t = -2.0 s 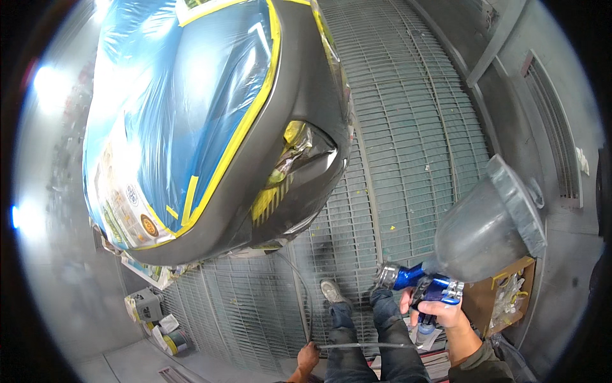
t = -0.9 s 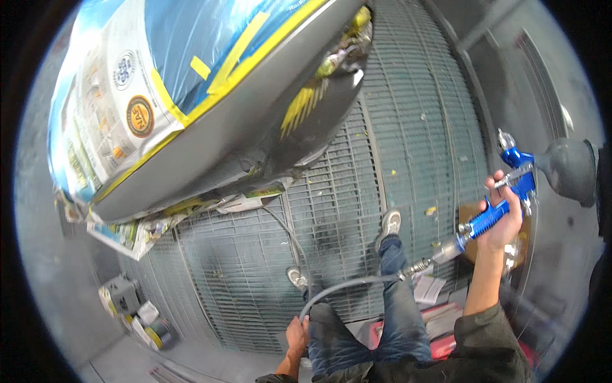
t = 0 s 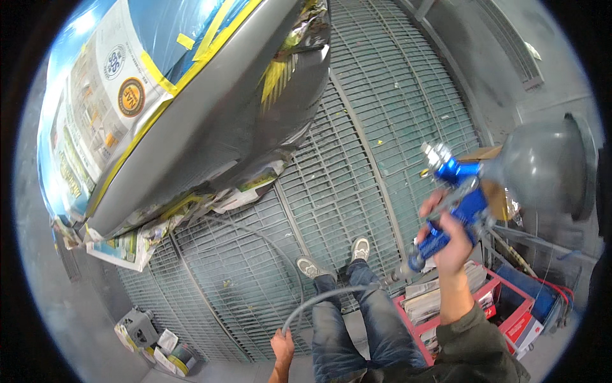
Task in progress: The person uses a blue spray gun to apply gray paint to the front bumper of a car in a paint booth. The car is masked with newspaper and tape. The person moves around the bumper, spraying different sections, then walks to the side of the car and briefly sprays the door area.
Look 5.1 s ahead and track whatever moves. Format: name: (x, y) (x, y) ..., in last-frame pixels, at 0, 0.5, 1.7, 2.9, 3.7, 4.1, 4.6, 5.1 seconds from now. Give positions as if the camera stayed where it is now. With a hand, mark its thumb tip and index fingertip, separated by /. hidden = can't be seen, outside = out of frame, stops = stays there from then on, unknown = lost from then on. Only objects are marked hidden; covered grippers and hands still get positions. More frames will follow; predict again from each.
blue spray gun with gray cup: (471, 188) (503, 168) (329, 312) (277, 292) (266, 298) (246, 301) (223, 320) (331, 273)
gray air hose: (298, 310) (316, 316) (235, 338) (229, 259) (197, 277) (192, 296) (186, 294) (220, 272)
left hand: (289, 330)/(286, 335) (305, 330)/(300, 333) (230, 337)/(229, 337) (224, 282)/(219, 286) (200, 267)/(196, 270) (197, 287)/(193, 289) (199, 286)/(193, 288) (221, 259)/(216, 263)
right hand: (447, 214)/(438, 194) (486, 193)/(478, 177) (311, 325)/(310, 311) (269, 292)/(273, 281) (260, 295)/(264, 285) (240, 305)/(244, 297) (219, 321)/(227, 309) (322, 268)/(324, 254)

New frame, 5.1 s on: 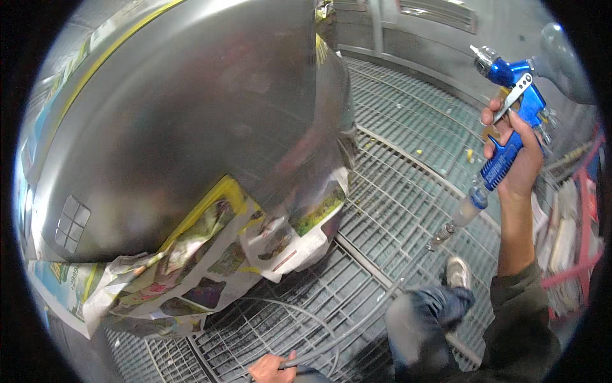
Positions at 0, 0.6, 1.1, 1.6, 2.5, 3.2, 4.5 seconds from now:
blue spray gun with gray cup: (522, 84) (434, 59) (420, 56) (395, 85) (399, 21) (407, 33) (401, 52)
gray air hose: (311, 355) (406, 256) (422, 221) (448, 166) (494, 119) (492, 130) (444, 179)
left hand: (292, 355)/(285, 366) (362, 332)/(367, 344) (395, 288)/(401, 300) (447, 260)/(463, 260) (495, 242)/(512, 237) (481, 191)/(497, 189) (434, 195)/(456, 207)
right hand: (514, 114)/(496, 104) (438, 79)/(424, 81) (427, 73)/(414, 84) (406, 88)/(397, 102) (414, 31)/(405, 32) (421, 40)/(408, 48) (413, 70)/(386, 71)

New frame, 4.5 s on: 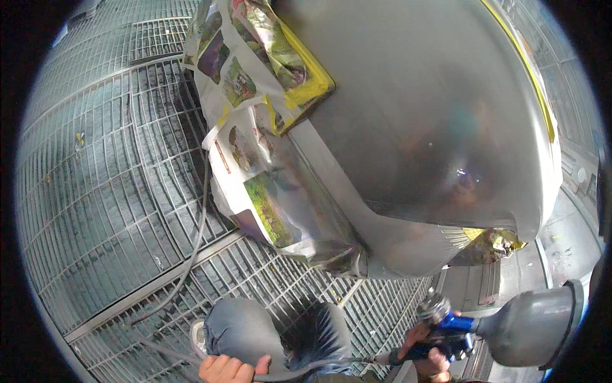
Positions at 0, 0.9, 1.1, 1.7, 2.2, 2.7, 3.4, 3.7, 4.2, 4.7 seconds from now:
blue spray gun with gray cup: (459, 332) (463, 344) (471, 339) (426, 340) (425, 326) (492, 337) (473, 336) (446, 352) (452, 348) (424, 363)
gray air hose: (287, 374) outside outside (191, 223) (203, 210) outside outside outside outside outside
left hand: (267, 358)/(245, 382) (306, 368)/outside (320, 380)/outside (236, 333)/(228, 329) (237, 329)/(228, 329) (315, 378)/outside (295, 365)/outside (292, 361)/(284, 379) (284, 357)/(274, 377) (284, 366)/outside
right hand: (438, 347)/(435, 317) (449, 359)/(440, 341) (453, 352)/(448, 334) (397, 355)/(420, 314) (385, 343)/(404, 296) (476, 349)/(472, 329) (463, 346)/(458, 336) (441, 368)/(431, 349) (443, 356)/(440, 348) (420, 374)/(414, 360)

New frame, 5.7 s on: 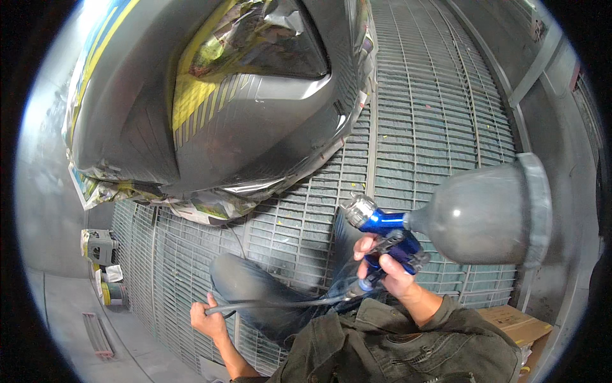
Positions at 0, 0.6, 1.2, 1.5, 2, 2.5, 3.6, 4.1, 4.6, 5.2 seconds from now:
blue spray gun with gray cup: (398, 236) (512, 186) (495, 169) (524, 154) (454, 196) (487, 163) (450, 159) (466, 107) (486, 75) (479, 107)
gray air hose: (244, 304) (251, 295) (255, 307) (250, 298) (250, 302) (293, 276) (349, 255) (335, 230) (315, 242) (309, 262)
left hand: (209, 295)/(207, 312) (209, 295)/(211, 313) (222, 294)/(221, 308) (209, 291)/(211, 306) (206, 293)/(204, 309) (226, 302)/(223, 308) (231, 293)/(227, 293) (235, 289)/(230, 289) (241, 283)/(235, 282) (233, 304)/(228, 301)
right hand: (383, 257)/(366, 241) (500, 208)/(479, 187) (488, 195)/(459, 181) (517, 169)/(500, 156) (447, 209)/(438, 204) (479, 181)/(456, 175) (445, 168)/(426, 169) (461, 118)/(438, 118) (479, 90)/(449, 94) (467, 124)/(443, 125)

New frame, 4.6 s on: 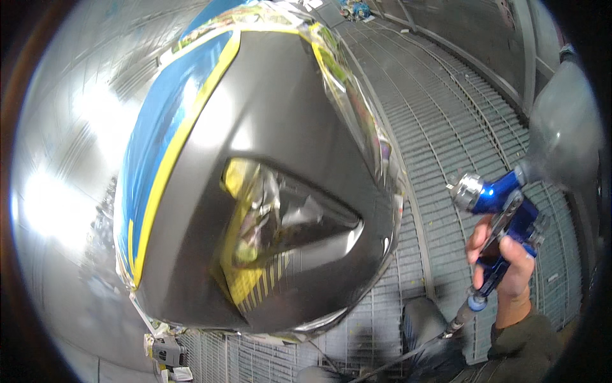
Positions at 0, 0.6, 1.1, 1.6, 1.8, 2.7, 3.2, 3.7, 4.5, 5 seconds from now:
blue spray gun with gray cup: (514, 201) (510, 241) hidden hidden hidden outside outside hidden hidden hidden
gray air hose: (382, 370) (380, 380) outside hidden hidden hidden outside outside hidden outside
right hand: (508, 236)/(480, 238) (497, 275)/(478, 269) unknown

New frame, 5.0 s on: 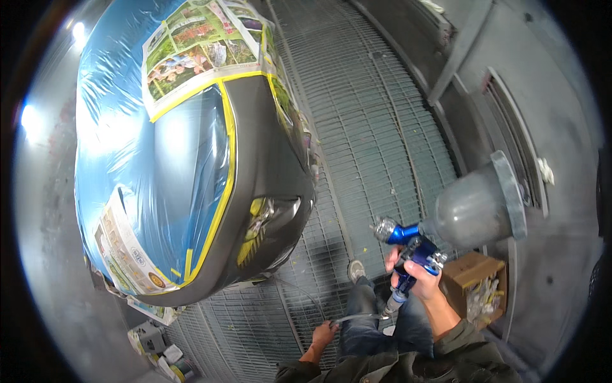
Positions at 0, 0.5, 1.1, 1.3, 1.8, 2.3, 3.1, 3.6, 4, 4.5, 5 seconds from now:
blue spray gun with gray cup: (419, 243) (391, 115) (364, 111) (366, 104) (366, 111) (373, 78) (365, 83) (363, 108) (362, 130) (353, 140) (363, 115)
gray air hose: (349, 317) (374, 224) (365, 183) (374, 169) (371, 167) (355, 187) (350, 182) (354, 184) (362, 187) stops
left hand: (337, 325)/(330, 325) (373, 262)/(369, 265) (363, 213)/(360, 215) (365, 212)/(362, 214) (359, 208)/(361, 214) (362, 202)/(363, 204) (361, 205)/(359, 207) (361, 205)/(366, 208) (364, 198)/(368, 205) (368, 204)/(372, 209) (363, 208)/(365, 211)
right hand: (408, 263)/(396, 250) (392, 125)/(382, 133) (368, 119)/(361, 123) (371, 114)/(364, 121) (371, 122)/(364, 125) (380, 84)/(372, 88) (370, 88)/(361, 90) (370, 115)/(364, 113) (369, 141)/(366, 139) (360, 147)/(358, 144) (371, 119)/(362, 117)

